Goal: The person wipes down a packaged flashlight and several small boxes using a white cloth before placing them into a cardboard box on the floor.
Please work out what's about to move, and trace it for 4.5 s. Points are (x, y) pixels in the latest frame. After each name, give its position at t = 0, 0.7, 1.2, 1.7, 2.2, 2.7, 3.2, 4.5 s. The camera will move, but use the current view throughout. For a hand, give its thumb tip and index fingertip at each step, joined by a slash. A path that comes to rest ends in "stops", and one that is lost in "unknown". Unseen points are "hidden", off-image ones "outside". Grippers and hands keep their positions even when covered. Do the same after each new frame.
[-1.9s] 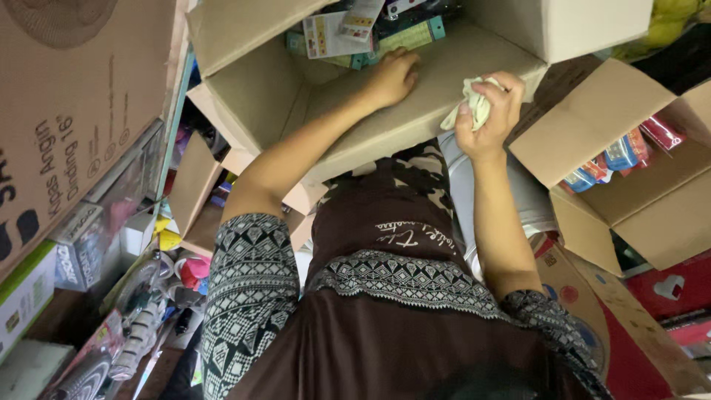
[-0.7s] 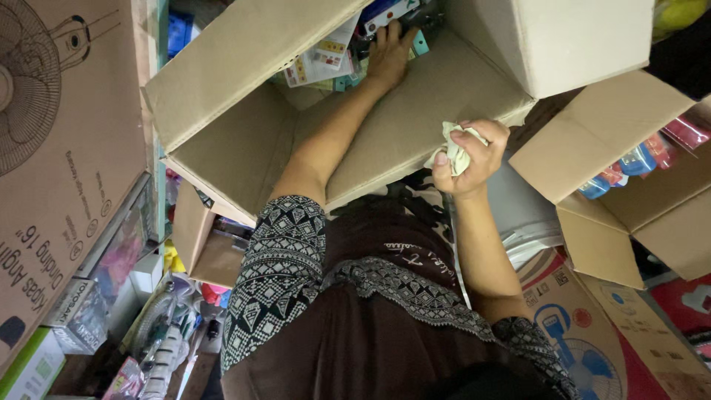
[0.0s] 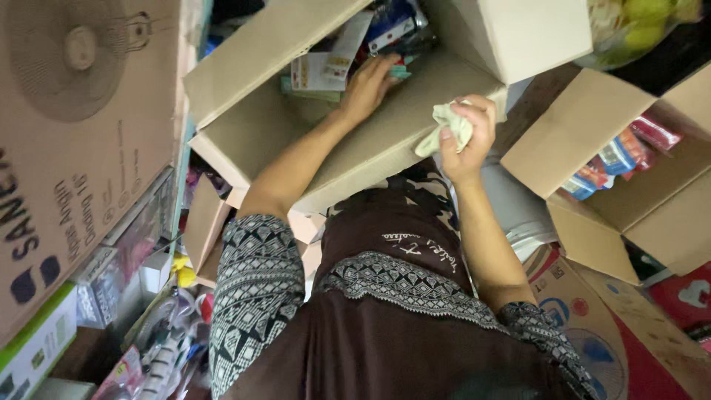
white cloth: (449, 128) (454, 251) outside outside outside outside outside outside
slim teal remote control box: (389, 73) (417, 290) (469, 363) (507, 370) (531, 360) (535, 379) (519, 338) (422, 368)
left hand: (396, 79)/(399, 56) (464, 297)/(442, 249) (481, 341)/(512, 383) (519, 362)/(578, 393) (510, 345)/(589, 367) (517, 363)/(589, 390) (499, 334)/(563, 331) (480, 386)/(506, 360)
right hand: (447, 128)/(459, 109) (430, 220)/(452, 225) outside outside outside outside outside outside

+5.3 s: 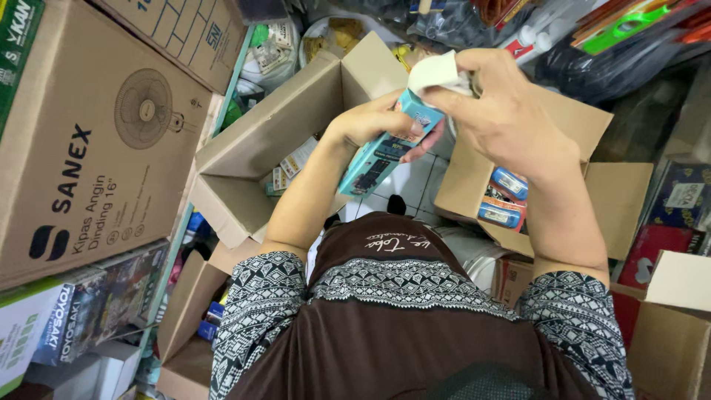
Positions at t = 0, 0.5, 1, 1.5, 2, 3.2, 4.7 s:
white cloth: (438, 73) (482, 46) (425, 72) (443, 60) (430, 76) (433, 83) (463, 120)
slim teal remote control box: (389, 144) (394, 136) (387, 150) (401, 128) (417, 110) (412, 106) (399, 90)
left hand: (416, 132)/(435, 131) (415, 134)/(430, 136) (417, 131)/(433, 133) (409, 94)/(445, 73) (403, 29)/(443, 44) (404, 43)/(417, 49) (350, 51)/(379, 53)
right hand: (457, 108)/(433, 97) (487, 97)/(469, 89) (459, 92)/(435, 80) (470, 88)/(462, 64) (428, 104)/(419, 84) (433, 115)/(431, 92) (455, 141)/(467, 130)

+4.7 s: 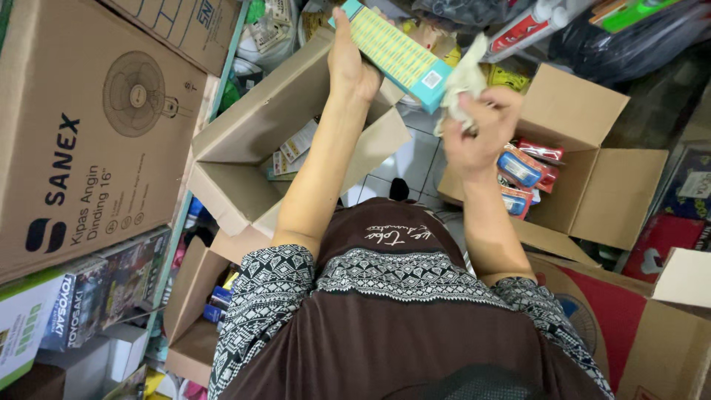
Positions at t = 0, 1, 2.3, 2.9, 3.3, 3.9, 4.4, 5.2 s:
white cloth: (464, 84) (478, 95) (483, 98) outside outside outside outside outside
slim teal remote control box: (393, 53) (393, 50) outside outside outside outside outside hidden
left hand: (336, 11)/(369, 12) (332, 14)/(360, 8) (564, 21)/outside outside outside outside outside outside
right hand: (456, 109)/(469, 96) (484, 95)/(502, 81) (507, 54)/(514, 37) outside outside outside outside outside

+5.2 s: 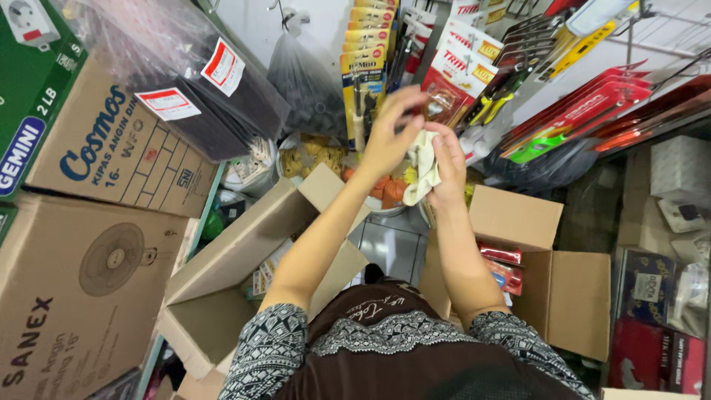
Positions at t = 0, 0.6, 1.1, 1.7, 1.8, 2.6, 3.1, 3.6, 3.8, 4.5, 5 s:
white cloth: (422, 167) (384, 244) (365, 288) (352, 296) (354, 292) (356, 280) (354, 270) (355, 266) (353, 264) (360, 264) (390, 253)
slim teal remote control box: (275, 306) (275, 306) (275, 306) (275, 306) (275, 306) (302, 300) (322, 291) (324, 286) (325, 285) (328, 278) (331, 244)
left hand: (418, 121)/(421, 98) (372, 250)/(369, 227) (359, 301)/(351, 284) (342, 314)/(338, 304) (336, 311)/(332, 305) (317, 310)/(316, 307) (315, 306)/(319, 294) (315, 295)/(316, 281) (316, 295)/(316, 282) (323, 280)/(324, 273) (339, 258)/(323, 231)
right hand: (438, 138)/(428, 128) (385, 225)/(380, 223) (358, 272)/(366, 275) (344, 285)/(353, 284) (346, 280)/(355, 280) (349, 273)/(356, 272) (346, 263)/(353, 262) (347, 261)/(353, 260) (346, 259)/(352, 258) (354, 257)/(361, 257) (406, 231)/(397, 225)

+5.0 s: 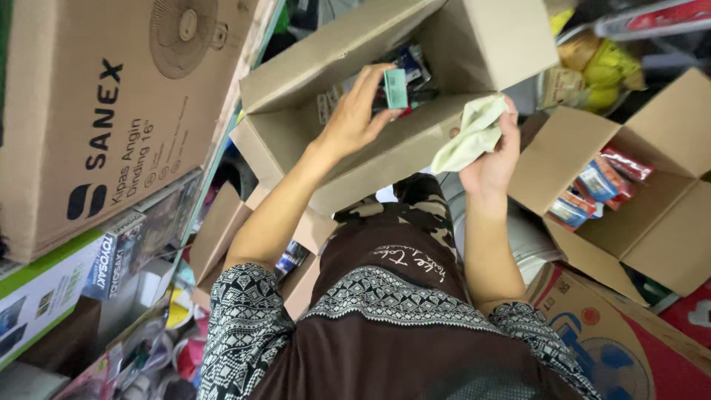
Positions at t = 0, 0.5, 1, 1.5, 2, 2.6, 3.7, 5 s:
white cloth: (471, 133) (568, 149) (485, 126) (585, 81) (502, 56) (546, 55) (600, 131) (563, 118)
slim teal remote control box: (396, 89) (438, 121) (456, 115) (468, 120) (470, 130) (457, 125) (433, 187) (455, 139)
left hand: (399, 113)/(393, 67) (438, 139)/(439, 84) (447, 126)/(456, 76) (452, 131)/(459, 81) (452, 135)/(461, 87) (457, 132)/(452, 84) (415, 166)/(465, 122) (454, 87)/(494, 73)
right hand: (512, 113)/(502, 96) (560, 148)/(612, 118) (479, 117)/(494, 105) (574, 61)/(621, 45) (491, 53)/(527, 42) (539, 49)/(577, 42) (548, 117)/(632, 100) (633, 85)/(654, 63)

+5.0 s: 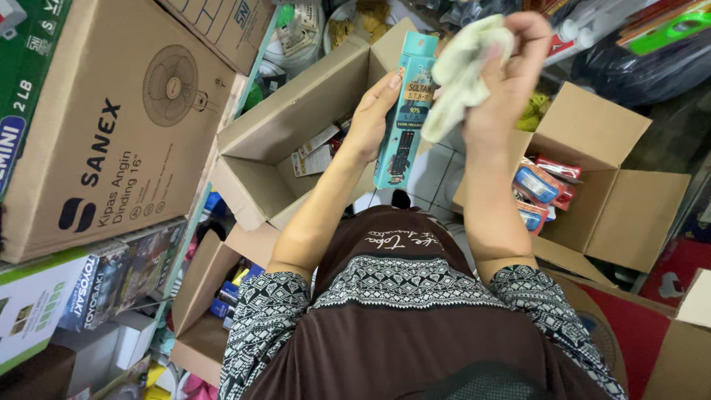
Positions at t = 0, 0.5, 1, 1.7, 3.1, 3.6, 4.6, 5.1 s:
white cloth: (464, 73) (416, 84) (438, 56) (443, 67) (448, 168) (426, 49) (456, 109) (440, 131)
slim teal remote control box: (405, 111) (398, 108) (399, 91) (385, 91) (361, 86) (394, 113) (416, 118) (426, 94)
left hand: (397, 78)/(422, 70) (390, 72)/(410, 68) (384, 61)/(406, 51) (356, 56)/(389, 47) (333, 49)/(348, 14) (379, 71)/(397, 69) (400, 75)/(432, 54) (427, 90)/(414, 60)
right hand: (491, 40)/(499, 28) (409, 94)/(415, 83) (438, 74)/(443, 53) (454, 70)/(465, 49) (455, 148)/(453, 138) (422, 83)/(424, 61) (480, 115)/(475, 90) (424, 129)/(445, 98)

